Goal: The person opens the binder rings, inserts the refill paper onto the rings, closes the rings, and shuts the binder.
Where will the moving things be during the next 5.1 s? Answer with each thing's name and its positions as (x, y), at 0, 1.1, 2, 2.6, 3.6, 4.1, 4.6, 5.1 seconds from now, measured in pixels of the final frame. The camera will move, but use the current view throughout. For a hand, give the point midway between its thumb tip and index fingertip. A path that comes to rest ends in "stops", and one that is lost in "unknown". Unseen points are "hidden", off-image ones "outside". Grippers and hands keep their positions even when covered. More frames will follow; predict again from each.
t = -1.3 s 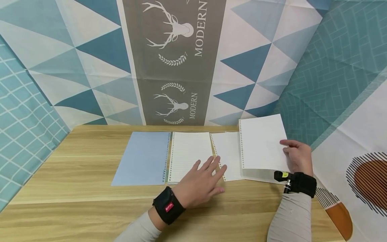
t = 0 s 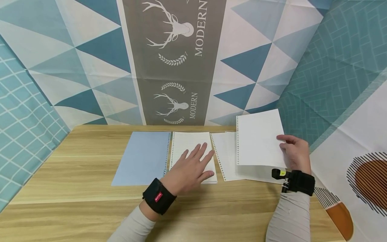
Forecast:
white hole-punched refill sheet: (259, 138) (251, 135) (247, 133) (244, 132) (233, 132) (230, 132) (224, 132) (219, 133)
right hand: (278, 141) (270, 137) (265, 134) (263, 132) (252, 130) (249, 129) (242, 129) (237, 129)

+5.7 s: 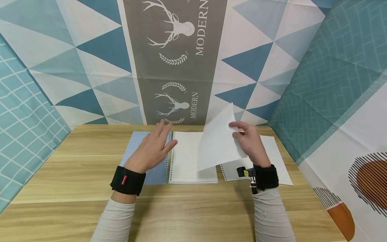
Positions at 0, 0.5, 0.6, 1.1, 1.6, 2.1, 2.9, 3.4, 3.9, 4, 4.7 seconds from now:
white hole-punched refill sheet: (220, 140) (216, 149) (217, 149) (223, 149) (230, 147) (218, 140) (203, 139) (197, 140) (191, 141) stops
right hand: (229, 129) (223, 133) (224, 135) (232, 140) (239, 140) (231, 136) (214, 136) (207, 138) (200, 139) (200, 140) (197, 140)

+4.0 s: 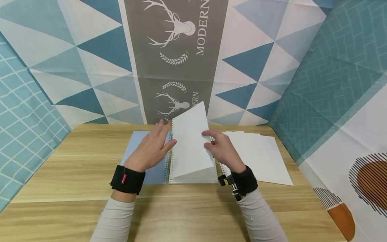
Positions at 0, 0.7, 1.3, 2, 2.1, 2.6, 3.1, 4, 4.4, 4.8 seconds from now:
white hole-punched refill sheet: (191, 141) (189, 141) (189, 146) (189, 147) (189, 147) (190, 147) (191, 149) (192, 151) stops
right hand: (200, 139) (197, 140) (197, 143) (197, 143) (198, 143) (198, 144) (198, 146) (201, 149) stops

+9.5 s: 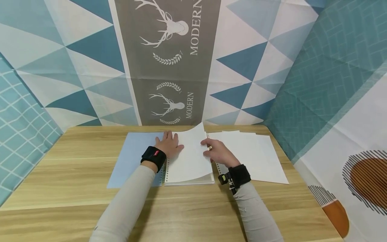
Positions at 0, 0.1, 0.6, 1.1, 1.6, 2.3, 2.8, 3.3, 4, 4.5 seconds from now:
left hand: (175, 140) (176, 140) (174, 140) (174, 139) (174, 141) (172, 144) (170, 161) (165, 168) (165, 172) (165, 175)
right hand: (199, 149) (199, 149) (198, 149) (199, 148) (199, 150) (199, 153) (199, 153) (199, 153) (200, 155) (200, 162)

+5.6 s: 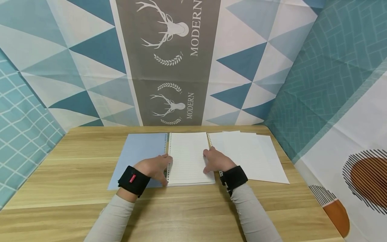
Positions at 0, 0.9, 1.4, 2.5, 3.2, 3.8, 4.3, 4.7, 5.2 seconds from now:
left hand: (166, 175) (167, 174) (167, 173) (167, 173) (184, 155) (196, 145) (196, 144) (204, 148) (211, 154)
right hand: (201, 166) (202, 165) (203, 165) (201, 163) (197, 144) (204, 133) (207, 130) (215, 128) (233, 127)

